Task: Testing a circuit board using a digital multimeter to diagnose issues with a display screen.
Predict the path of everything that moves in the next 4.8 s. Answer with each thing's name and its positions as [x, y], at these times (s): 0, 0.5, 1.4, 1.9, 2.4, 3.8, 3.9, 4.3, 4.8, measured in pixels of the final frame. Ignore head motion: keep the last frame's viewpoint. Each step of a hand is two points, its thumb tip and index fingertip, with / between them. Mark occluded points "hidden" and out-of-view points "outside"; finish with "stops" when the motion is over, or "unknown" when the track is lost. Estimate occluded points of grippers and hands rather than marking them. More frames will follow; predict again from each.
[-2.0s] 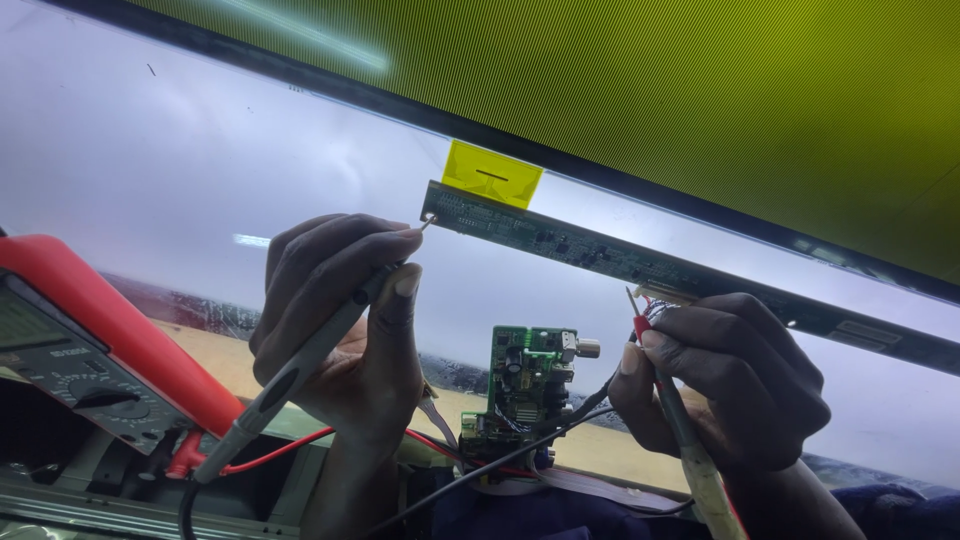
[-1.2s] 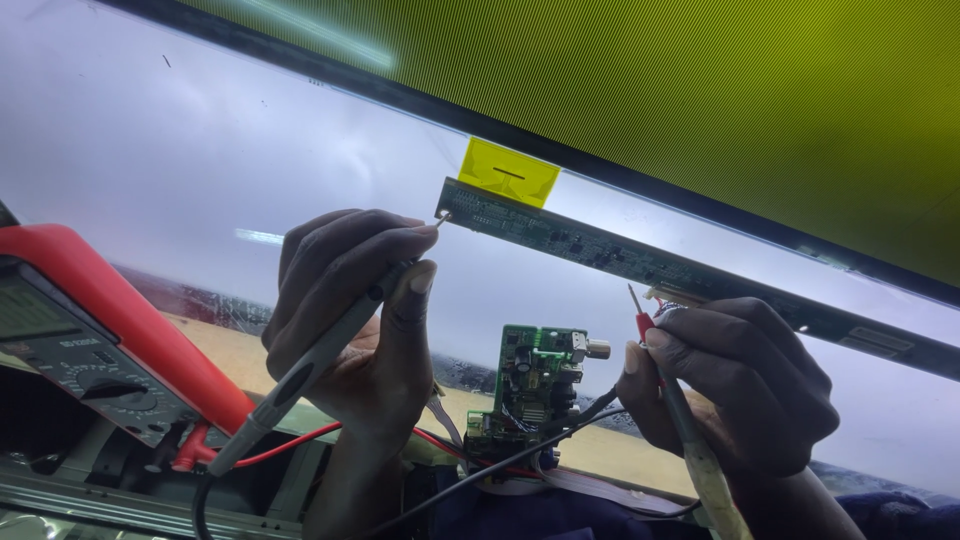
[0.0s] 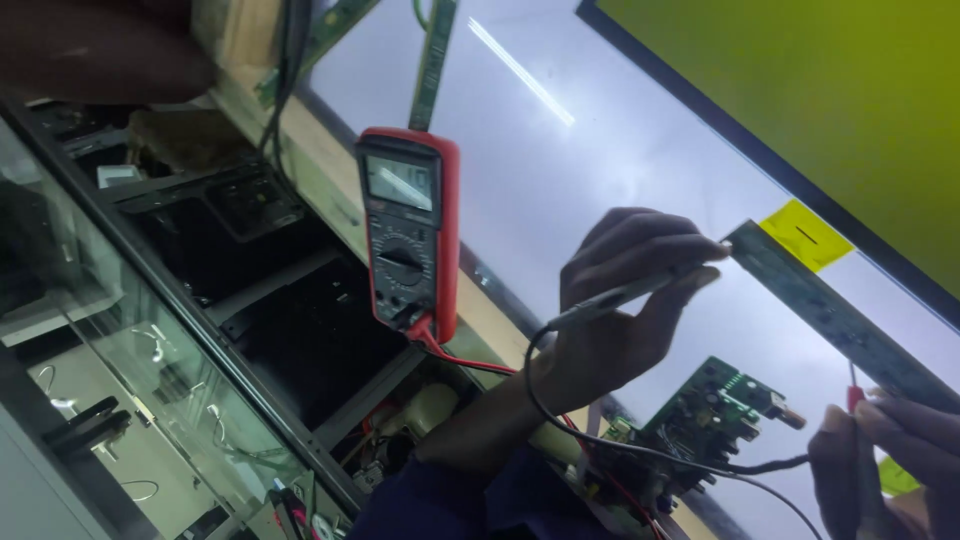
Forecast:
red-tipped multimeter probe with taped handle: [866, 465] [876, 451] [894, 513] [904, 531] [901, 531] [939, 526] [939, 527] [940, 523] [931, 523]
left hand: [710, 268]/[717, 254] [708, 268]/[714, 254] [740, 265]/[742, 258] [747, 264]/[739, 253] [742, 263]/[740, 254] stops
right hand: [828, 411]/[837, 418] [841, 409]/[837, 410] [867, 415]/[882, 442] [881, 435]/[896, 462] [886, 432]/[900, 456] [910, 421]/[954, 451] [915, 421]/[955, 450] [906, 425]/[945, 447] [909, 426]/[947, 448]

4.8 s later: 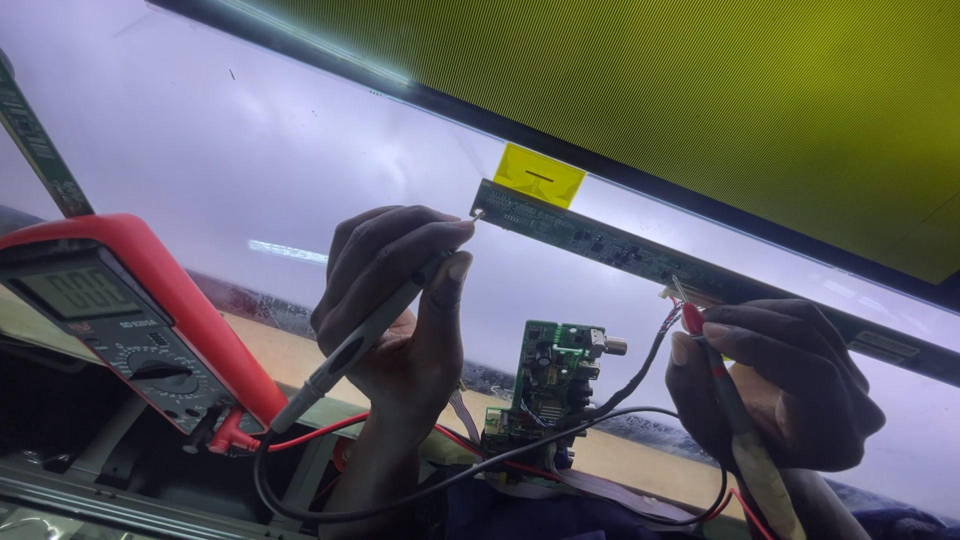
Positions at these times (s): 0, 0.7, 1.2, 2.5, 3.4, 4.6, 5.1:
red-tipped multimeter probe with taped handle: [732, 411] [712, 409] [706, 403] [707, 375] [716, 407] [740, 437] [771, 457]
left hand: [456, 249]/[465, 236] [462, 250]/[465, 235] [460, 250]/[467, 234] [452, 267]/[445, 255] [459, 255]/[465, 242] [462, 256]/[470, 254] [462, 254]/[461, 242]
right hand: [693, 324]/[724, 333] [663, 328]/[681, 343] [655, 323]/[674, 338] [678, 355]/[651, 343] [661, 316]/[683, 334] [674, 334]/[693, 362] [714, 366]/[756, 402]

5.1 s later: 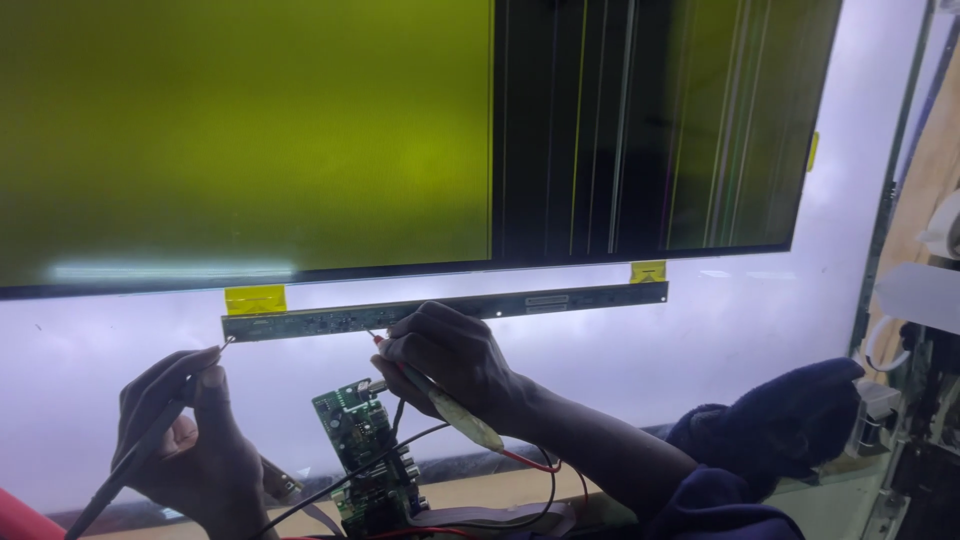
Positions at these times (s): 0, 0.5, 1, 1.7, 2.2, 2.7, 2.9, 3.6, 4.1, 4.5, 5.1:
grey multimeter probe with black lead: [147, 441] [149, 430] [143, 439] [126, 439] [117, 438] [118, 435] [117, 434] [118, 438] [168, 437] [130, 446] [165, 438]
red-tipped multimeter probe with taped handle: [434, 393] [446, 392] [425, 393] [423, 387] [408, 391] [365, 377] [369, 376] [359, 383] [397, 370] [358, 392] [376, 376]
left hand: [209, 362]/[208, 356] [211, 351]/[210, 351] [202, 366]/[195, 359] [173, 362]/[182, 351] [161, 362]/[183, 352] [159, 360]/[184, 351] [156, 359]/[182, 350] [157, 363]/[183, 350] [187, 371]/[175, 365] [160, 373]/[174, 359] [186, 375]/[175, 369]
right hand: [370, 354]/[399, 363] [385, 347]/[415, 361] [366, 362]/[367, 358] [391, 347]/[400, 346] [384, 353]/[394, 349] [336, 346]/[340, 338] [338, 344]/[344, 338] [329, 347]/[333, 351] [365, 359]/[365, 354] [320, 351]/[328, 358] [342, 365]/[344, 345]

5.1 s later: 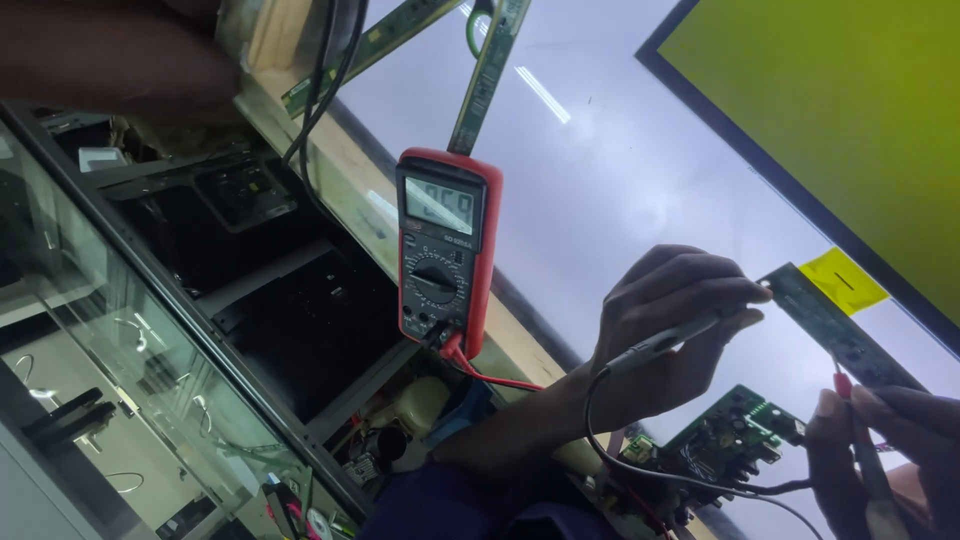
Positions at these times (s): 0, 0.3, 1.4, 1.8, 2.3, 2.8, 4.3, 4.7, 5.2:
grey multimeter probe with black lead: [677, 332] [683, 334] [685, 334] [694, 330] [700, 326] [702, 326] [702, 341] [704, 361] [700, 389]
red-tipped multimeter probe with taped handle: [867, 459] [874, 465] [884, 483] [888, 480] [885, 483] [886, 482] outside outside outside
left hand: [754, 308]/[763, 299] [757, 309]/[762, 303] [783, 303]/[787, 299] [778, 296]/[793, 294] [787, 293]/[790, 292] [788, 294]/[791, 293] [791, 313]/[790, 306] [819, 350]/[802, 332] [822, 394]/[813, 365]
right hand: [816, 396]/[862, 397] [814, 408]/[847, 403] [849, 383]/[866, 408] [845, 384]/[871, 407] [850, 398]/[872, 426] [847, 390]/[872, 415] [924, 452]/[931, 487] outside outside

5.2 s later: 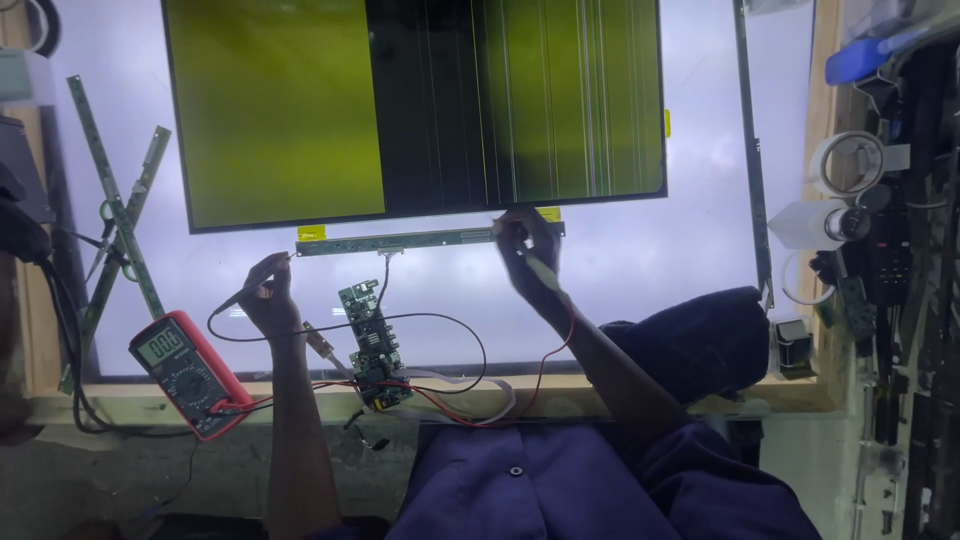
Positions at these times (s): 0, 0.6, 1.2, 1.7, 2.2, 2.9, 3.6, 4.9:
grey multimeter probe with black lead: [250, 287] [348, 335] [500, 321] [498, 314] [494, 316] [501, 313] [500, 317] [496, 321]
red-tipped multimeter probe with taped handle: [533, 262] [635, 276] [641, 210] [601, 221] [589, 201] [509, 233] [623, 217] hidden
left hand: [284, 257]/[281, 254] [393, 293]/[389, 288] [528, 294]/[531, 288] [526, 290]/[529, 285] [523, 292]/[524, 288] [528, 293]/[531, 287] [528, 294]/[531, 286] [522, 298]/[522, 292]
right hand: [500, 225]/[498, 222] [617, 234]/[591, 228] [615, 163]/[597, 157] [583, 168]/[568, 163] [569, 152]/[560, 156] [485, 193]/[479, 191] [619, 166]/[611, 165] unknown

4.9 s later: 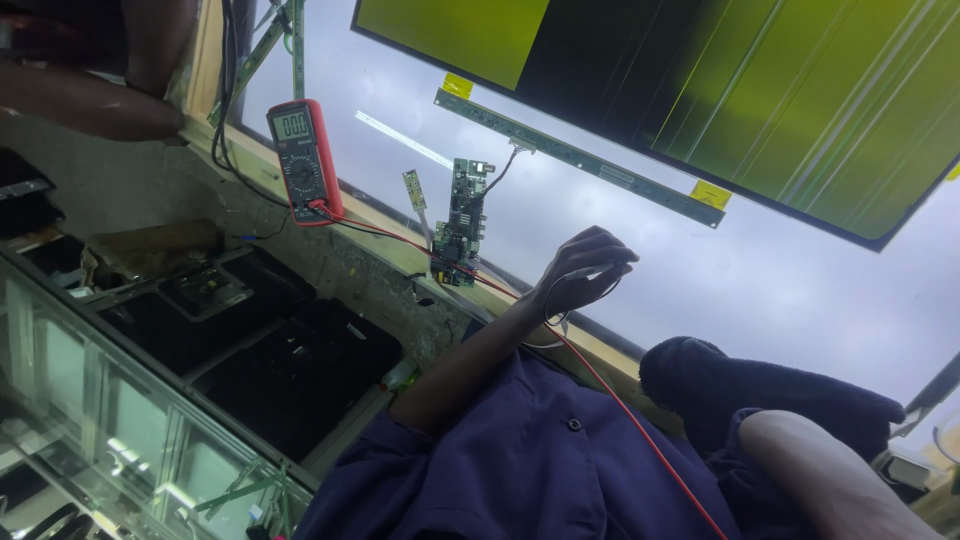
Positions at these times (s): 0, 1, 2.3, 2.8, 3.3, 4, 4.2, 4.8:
grey multimeter probe with black lead: [591, 272] [606, 288] [621, 295] stops
red-tipped multimeter probe with taped handle: hidden [703, 328] [668, 268] stops
left hand: [631, 263]/[635, 258] [627, 273]/[641, 265] [582, 154]/[592, 131] [622, 165]/[648, 123] [617, 185]/[642, 140] [609, 206]/[648, 171] [613, 207]/[656, 174] [608, 201]/[649, 161]

